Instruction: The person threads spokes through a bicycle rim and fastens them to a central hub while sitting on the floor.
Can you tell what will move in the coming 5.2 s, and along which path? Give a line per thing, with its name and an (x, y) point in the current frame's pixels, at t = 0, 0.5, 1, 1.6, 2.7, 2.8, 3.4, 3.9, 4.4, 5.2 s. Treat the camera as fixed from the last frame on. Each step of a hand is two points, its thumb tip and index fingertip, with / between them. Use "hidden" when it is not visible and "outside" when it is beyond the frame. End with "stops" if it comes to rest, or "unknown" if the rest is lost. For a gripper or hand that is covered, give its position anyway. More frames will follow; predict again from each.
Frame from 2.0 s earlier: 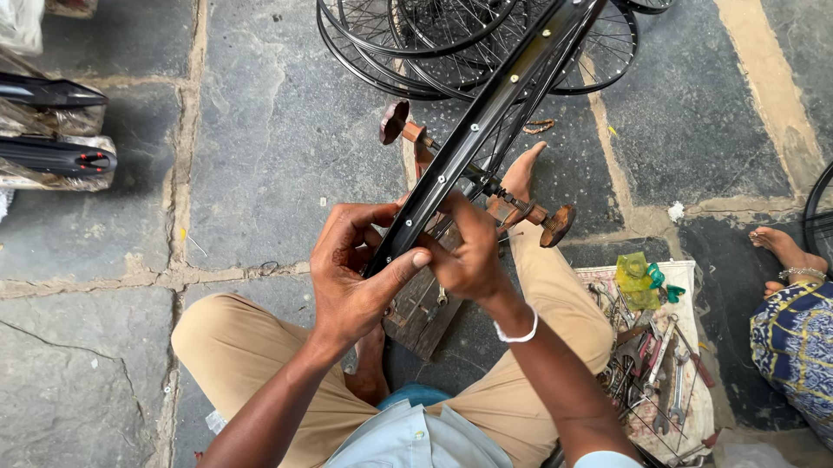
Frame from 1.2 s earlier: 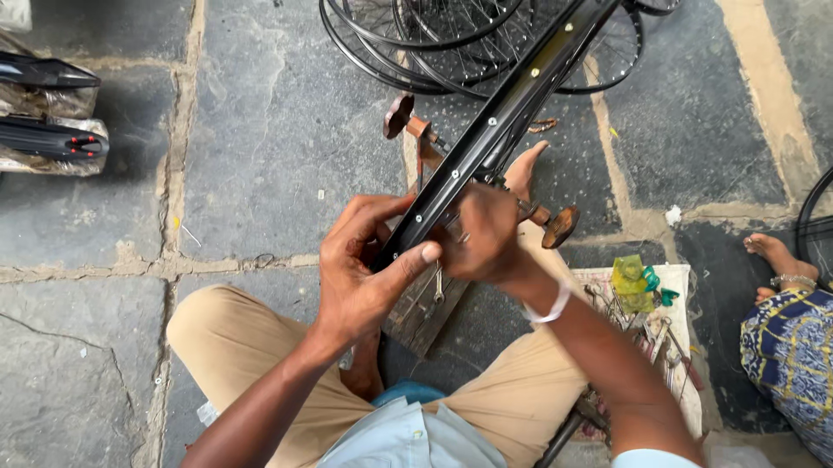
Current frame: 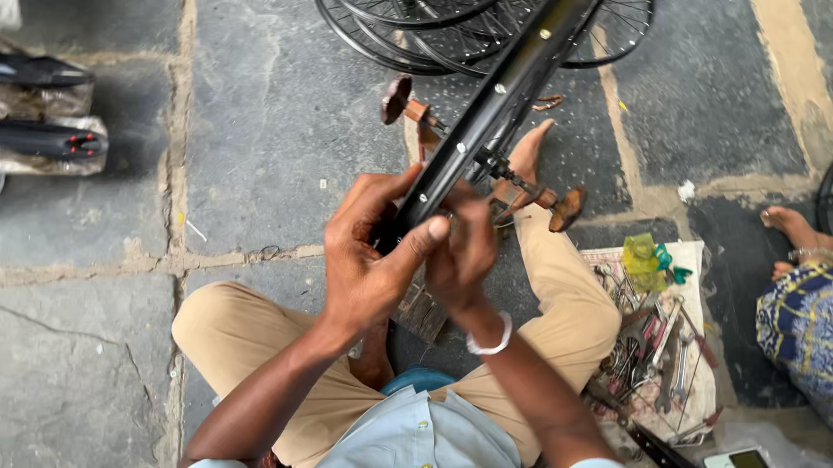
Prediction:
black spoked bicycle wheel: (487, 117) (435, 164) (432, 169) (436, 171) (455, 144) (459, 146) (442, 169) (446, 161) (493, 104) (485, 119)
left hand: (448, 223)/(421, 164) (316, 262)/(330, 266) (375, 296)/(377, 295) (393, 283)/(388, 275) (457, 198)/(420, 141) (460, 200)/(424, 146) (391, 288)/(390, 281) (390, 297)/(364, 251) (422, 252)/(397, 220) (425, 246)/(394, 212)
right hand: (432, 220)/(439, 186) (453, 267)/(452, 275) (421, 255)/(441, 279) (421, 254)/(443, 280) (428, 260)/(446, 278) (428, 260)/(446, 276) (421, 255)/(444, 275) (402, 284)/(398, 267) (413, 239)/(398, 202) (425, 209)/(409, 187)

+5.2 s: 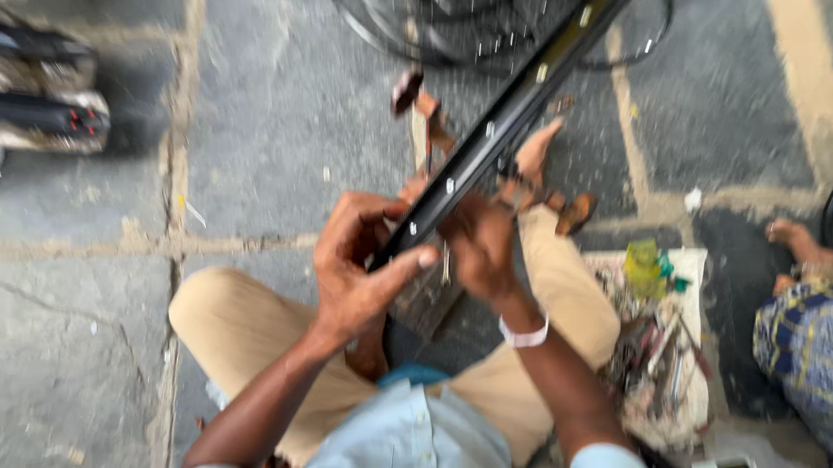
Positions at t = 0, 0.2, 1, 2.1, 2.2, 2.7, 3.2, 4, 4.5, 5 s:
black spoked bicycle wheel: (501, 124) (463, 174) (470, 187) (500, 134) (499, 133) (502, 139) (494, 136) (493, 130) (459, 184) (459, 192)
small round metal spoke key: hidden hidden (436, 196) hidden hidden hidden hidden hidden (497, 271) (462, 314)
left hand: (435, 251)/(404, 215) (439, 244)/(406, 217) (456, 242)/(401, 185) (441, 253)/(407, 198) (441, 258)/(413, 207) (442, 264)/(417, 212) (438, 259)/(411, 213) (451, 246)/(412, 188) (330, 262)/(358, 273) (398, 238)/(394, 240)
right hand: (435, 212)/(419, 189) (435, 231)/(423, 196) (454, 208)/(457, 175) (443, 235)/(437, 182) (430, 255)/(415, 186) (399, 225)/(407, 201) (430, 251)/(419, 191) (444, 210)/(446, 192) (499, 280)/(495, 270) (461, 322)/(460, 323)

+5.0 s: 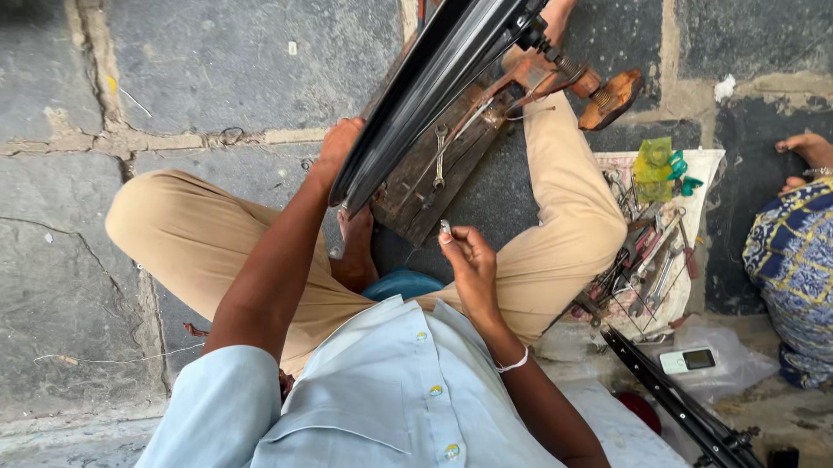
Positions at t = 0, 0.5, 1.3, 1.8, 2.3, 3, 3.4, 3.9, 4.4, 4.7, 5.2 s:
black spoked bicycle wheel: (442, 72) (440, 83) (437, 84) (436, 79) (491, 41) outside outside outside outside outside (550, 47)
small round metal spoke key: (445, 227) (389, 218) (367, 226) (380, 216) hidden hidden (469, 122) hidden hidden hidden (457, 102)
left hand: (368, 132)/(364, 134) (379, 137)/(371, 136) (375, 134)/(372, 138) (373, 136)/(376, 130) (345, 219)/(333, 185) (418, 230)/(401, 139) (428, 217)/(388, 97) (421, 226)/(402, 115) (432, 230)/(416, 141) (426, 224)/(404, 123) (437, 185)/(390, 73)
right hand: (444, 237)/(442, 236) (387, 228)/(390, 223) (344, 219)/(371, 230) (362, 224)/(373, 212) (395, 190)/(385, 161) (394, 174)/(405, 114) (450, 127)/(463, 96) (410, 169)/(413, 98) (429, 167)/(425, 128) (420, 153)/(449, 114) (455, 131)/(474, 75)

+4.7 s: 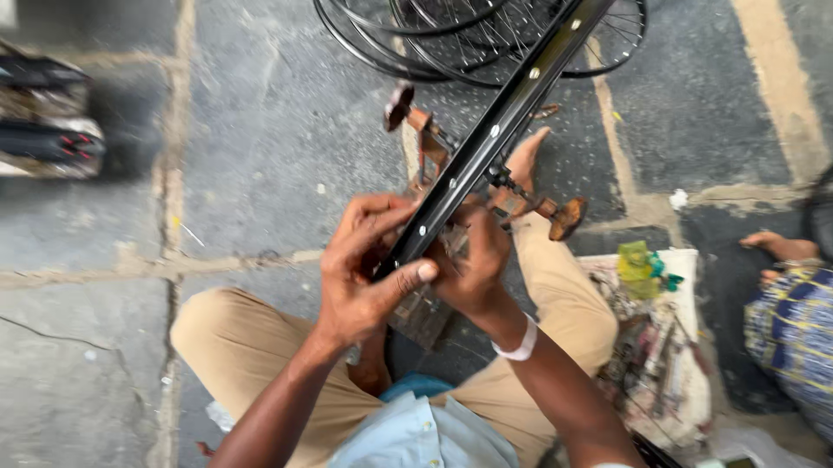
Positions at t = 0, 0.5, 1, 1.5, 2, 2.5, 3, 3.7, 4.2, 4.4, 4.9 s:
black spoked bicycle wheel: (492, 135) (498, 168) (500, 164) (494, 157) (494, 117) (487, 150) (511, 122) (508, 130) (519, 121) (513, 128) (485, 167)
small round metal spoke key: hidden (447, 200) (437, 216) hidden hidden hidden hidden hidden hidden hidden hidden
left hand: (432, 273)/(416, 213) (437, 245)/(407, 184) (431, 264)/(407, 223) (436, 269)/(417, 214) (441, 262)/(423, 195) (444, 272)/(414, 212) (450, 263)/(421, 199) (444, 265)/(427, 224) (451, 257)/(437, 207) (453, 261)/(441, 194) (358, 265)/(370, 252)
right hand: (427, 230)/(443, 207) (448, 217)/(457, 185) (429, 243)/(418, 213) (415, 234)/(421, 214) (449, 223)/(463, 186) (420, 235)/(432, 195) (453, 229)/(484, 200) (455, 243)/(431, 214) (444, 236)/(456, 197) (440, 249)/(463, 207) (503, 261)/(494, 262)

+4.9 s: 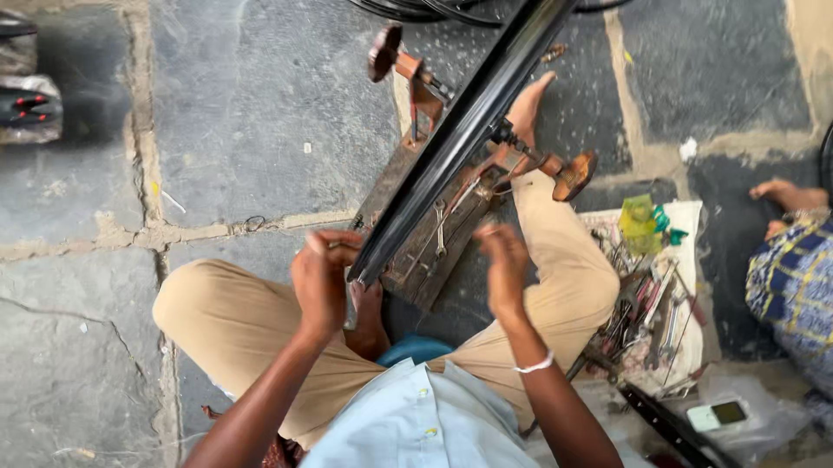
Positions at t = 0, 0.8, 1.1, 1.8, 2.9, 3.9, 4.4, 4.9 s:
black spoked bicycle wheel: (462, 130) (423, 161) (422, 162) (420, 162) (420, 145) (469, 86) stops
small round metal spoke key: hidden hidden hidden hidden (427, 247) hidden hidden (411, 199)
left hand: (334, 241)/(348, 227) (370, 284)/(366, 280) (378, 281)/(373, 274) (377, 281)/(373, 276) (362, 286)/(350, 268) (400, 248)/(372, 191) (400, 249)/(374, 197) (395, 249)/(368, 197)
right hand: (488, 229)/(479, 230) (405, 244)/(430, 269) (406, 244)/(431, 269) (405, 248)/(430, 270) (413, 244)/(431, 255) (381, 232)/(401, 188) (392, 236)/(372, 188) (394, 206)/(395, 197)

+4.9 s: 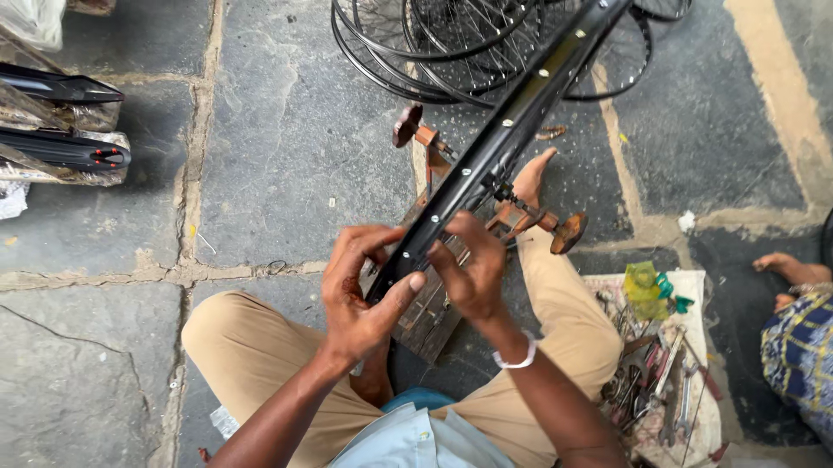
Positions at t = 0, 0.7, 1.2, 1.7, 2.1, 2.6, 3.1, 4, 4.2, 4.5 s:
black spoked bicycle wheel: (497, 140) (488, 167) (489, 166) (487, 169) (486, 165) (494, 162) (490, 167) (435, 201) (441, 194) (438, 200)
small round metal spoke key: (441, 235) (424, 241) (426, 227) (434, 232) (440, 236) (449, 240) (446, 216) hidden hidden hidden
left hand: (424, 279)/(404, 230) (402, 241)/(398, 231) (397, 241)/(389, 239) (404, 237)/(393, 249) (400, 241)/(394, 250) (412, 248)/(406, 232) (415, 231)/(410, 243) (301, 293)/(323, 298) (335, 287)/(345, 292) (377, 315)/(380, 313)
right hand: (425, 240)/(427, 233) (424, 259)/(424, 220) (428, 230)/(419, 236) (426, 229)/(417, 233) (428, 244)/(435, 209) (426, 249)/(423, 214) (449, 230)/(437, 212) (441, 290)/(449, 307) (423, 288)/(440, 306) (421, 281)/(442, 308)

